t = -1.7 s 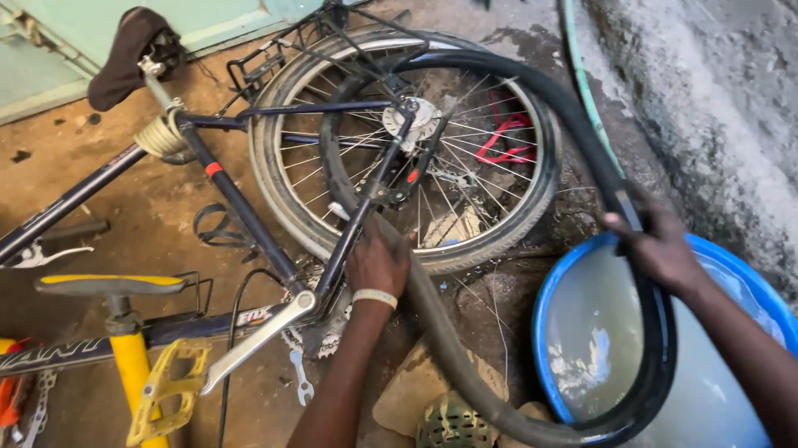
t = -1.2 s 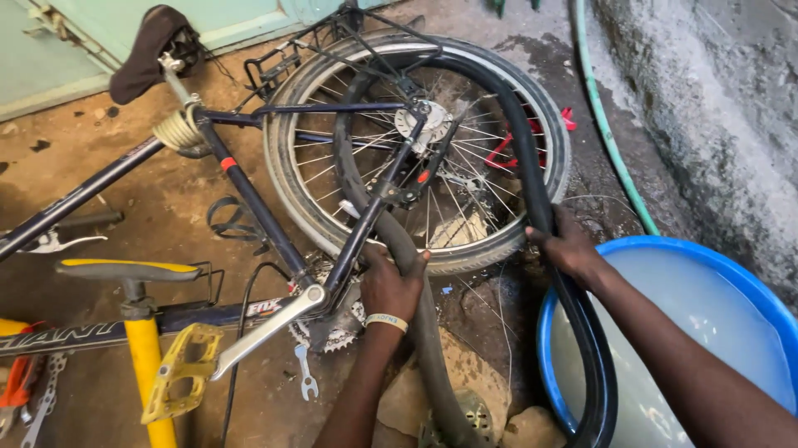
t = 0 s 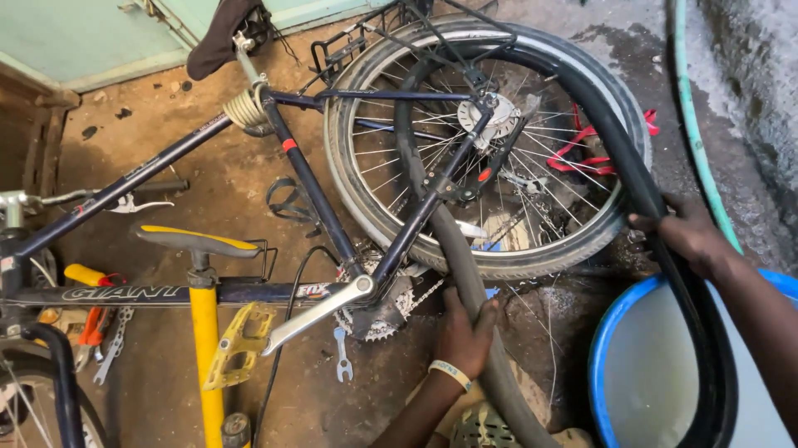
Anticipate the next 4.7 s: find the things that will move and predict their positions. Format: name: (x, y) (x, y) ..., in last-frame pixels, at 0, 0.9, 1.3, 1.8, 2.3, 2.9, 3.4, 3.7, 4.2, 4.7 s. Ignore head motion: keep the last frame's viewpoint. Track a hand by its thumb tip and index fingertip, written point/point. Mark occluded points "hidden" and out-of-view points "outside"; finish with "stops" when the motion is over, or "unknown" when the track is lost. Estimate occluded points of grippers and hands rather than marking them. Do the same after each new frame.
black bicycle inner tube: (630, 168) (521, 199) (532, 200) (545, 211) (589, 183) (621, 159) (609, 129) (661, 159) (738, 167) (694, 202)
left hand: (490, 301)/(465, 295) (423, 150)/(395, 135) (406, 186)/(378, 156) (403, 156)/(379, 147) (407, 175)/(398, 170) (406, 141)/(386, 134) (390, 168)/(371, 140) (460, 221)/(447, 189) (549, 374)/(555, 332) (566, 369)/(556, 325)
right hand: (632, 218)/(640, 197) (444, 308)/(482, 265) (509, 294)/(510, 251) (519, 312)/(535, 278) (585, 268)/(594, 237) (588, 281)/(622, 189) (604, 248)/(612, 166) (724, 219)/(738, 156) outside/(789, 223) (737, 294)/(741, 257)

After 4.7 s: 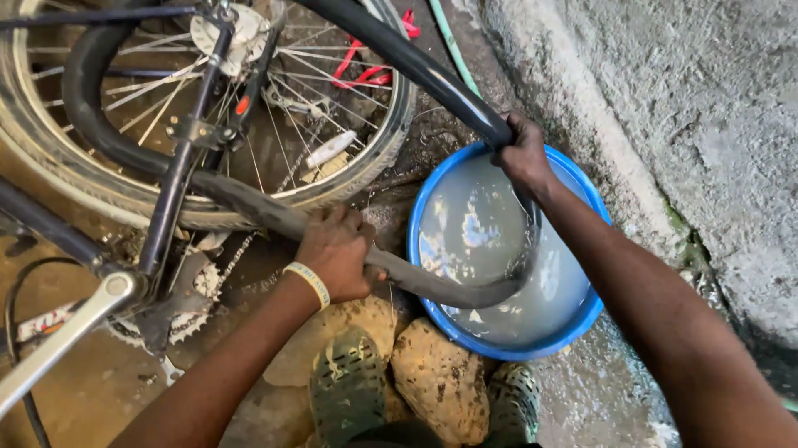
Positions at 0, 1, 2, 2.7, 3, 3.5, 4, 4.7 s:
black bicycle inner tube: (443, 87) (437, 105) (452, 121) (449, 118) (449, 119) (450, 119) (447, 107) (409, 64)
left hand: (382, 278)/(367, 241) (414, 275)/(409, 252) (421, 281)/(411, 259) (417, 279)/(411, 260) (417, 277)/(410, 258) (419, 279)/(410, 257) (425, 283)/(411, 246) (123, 131)/(78, 116)
right hand: (496, 162)/(491, 130) (466, 170)/(465, 145) (468, 170)/(465, 147) (466, 169)/(464, 144) (466, 169)/(463, 144) (466, 169)/(465, 145) (466, 163)/(459, 134) (436, 132)/(445, 76)

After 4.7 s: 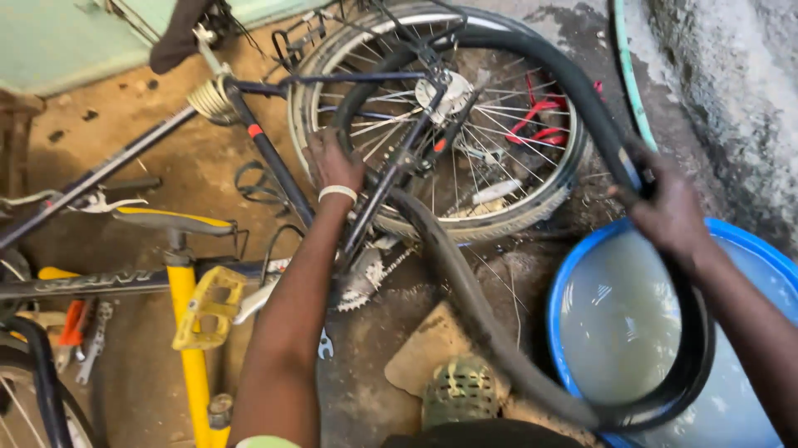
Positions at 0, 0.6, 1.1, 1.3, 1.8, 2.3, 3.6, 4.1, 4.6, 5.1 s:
black bicycle inner tube: (601, 127) (573, 144) (572, 109) (542, 135) (552, 113) (609, 100) (647, 125) (759, 237) (676, 174) (671, 171)
left hand: (361, 151)/(341, 137) (360, 149)/(339, 152) (372, 151)/(352, 169) (366, 121)/(338, 133) (369, 134)/(354, 138) (383, 143)/(351, 123) (448, 233)/(443, 204) (506, 310)/(493, 269) (518, 295)/(499, 264) (550, 366)/(536, 330)
right hand: (614, 192)/(637, 142) (567, 202)/(591, 166) (581, 164)/(596, 117) (569, 193)/(574, 158) (569, 156)/(581, 128) (660, 174)/(706, 152) (692, 182)/(711, 185) (742, 163)/(749, 135) (673, 228)/(696, 206) (661, 226)/(686, 207)

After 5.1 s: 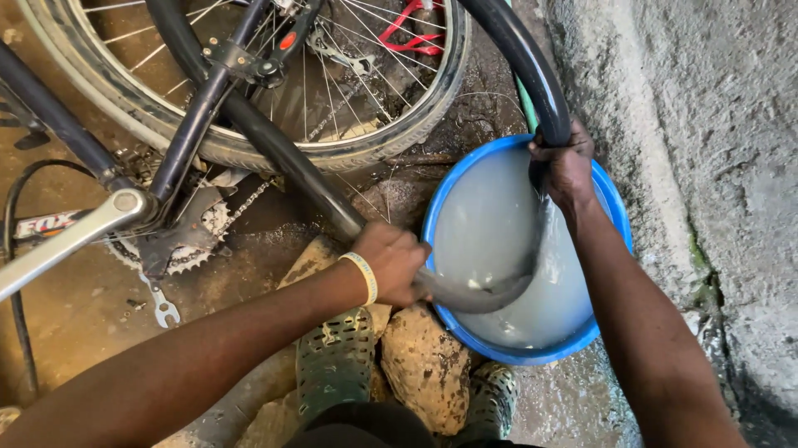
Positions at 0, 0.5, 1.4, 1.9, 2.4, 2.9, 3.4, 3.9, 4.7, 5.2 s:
black bicycle inner tube: (541, 87) (519, 93) (528, 102) (528, 100) (524, 95) (527, 96) (530, 98) (532, 115) (522, 82) (490, 23)
left hand: (426, 299)/(413, 264) (442, 265)/(425, 244) (444, 264)/(426, 249) (442, 262)/(428, 245) (441, 260)/(428, 237) (441, 260)/(426, 236) (442, 262)/(426, 239) (452, 267)/(420, 240) (434, 281)/(422, 238) (275, 99)/(221, 58)
right hand: (525, 146)/(547, 126) (510, 161)/(528, 143) (515, 156)/(529, 134) (512, 156)/(530, 137) (509, 156)/(526, 135) (510, 154)/(527, 134) (510, 154)/(526, 135) (513, 155)/(519, 129) (510, 128)/(519, 114) (491, 91)/(509, 65)

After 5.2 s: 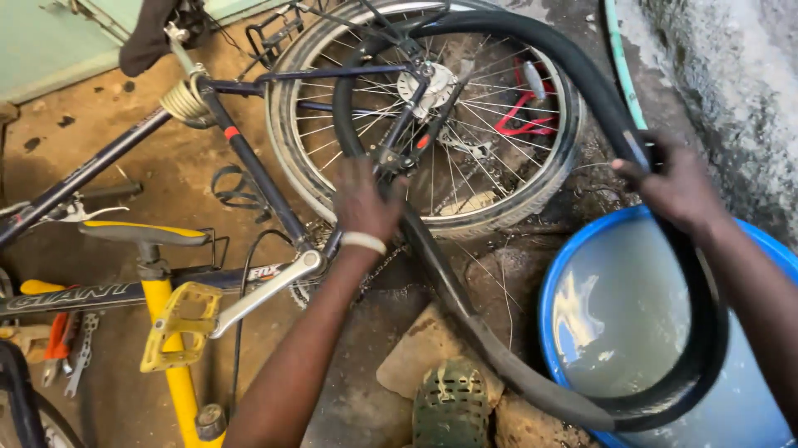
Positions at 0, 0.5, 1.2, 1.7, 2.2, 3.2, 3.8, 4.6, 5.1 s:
black bicycle inner tube: (605, 106) (552, 130) (546, 126) (537, 114) (535, 98) (528, 105) (523, 105) (545, 102) (510, 109)
left hand: (412, 184)/(377, 158) (339, 173)/(327, 173) (416, 215)/(385, 217) (418, 236)/(377, 202) (440, 244)/(407, 241) (416, 259)/(409, 275) (364, 138)/(334, 136) (374, 184)/(340, 175) (430, 237)/(407, 235)
right hand: (610, 165)/(630, 139) (551, 190)/(571, 172) (563, 178)/(566, 139) (550, 174)/(558, 131) (564, 154)/(569, 115) (552, 156)/(554, 116) (554, 171)/(552, 129) (570, 154)/(567, 112) (530, 166)/(537, 132)

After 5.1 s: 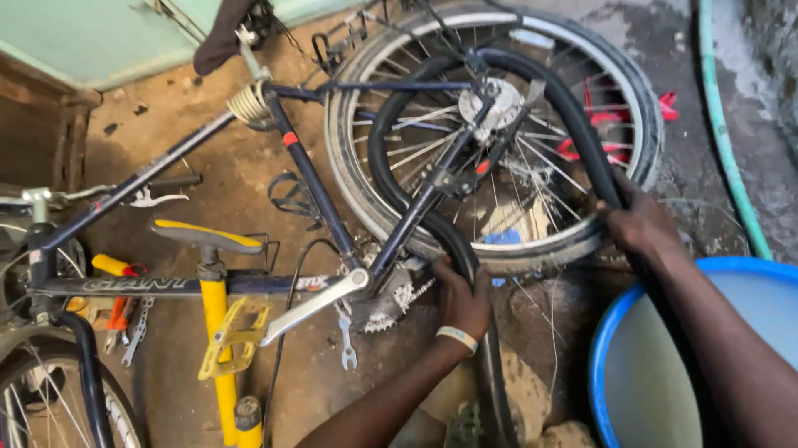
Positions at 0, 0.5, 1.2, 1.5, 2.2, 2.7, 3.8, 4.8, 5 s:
black bicycle inner tube: (586, 143) (638, 133) outside (797, 362) (793, 410) outside (682, 248) (678, 231) (677, 231)
left hand: (482, 269)/(457, 263) (533, 296)/(502, 296) (609, 384)/(600, 361) (628, 386)/(591, 337) (628, 380)/(597, 342) (617, 382)/(588, 350) (630, 370)/(594, 342) stops
right hand: (601, 206)/(611, 168) (656, 174)/(651, 151) (735, 234)/(745, 201) (707, 246)/(723, 221) (657, 274)/(672, 238) outside (762, 333)/(731, 294) (753, 306)/(727, 272) (753, 306)/(725, 273)

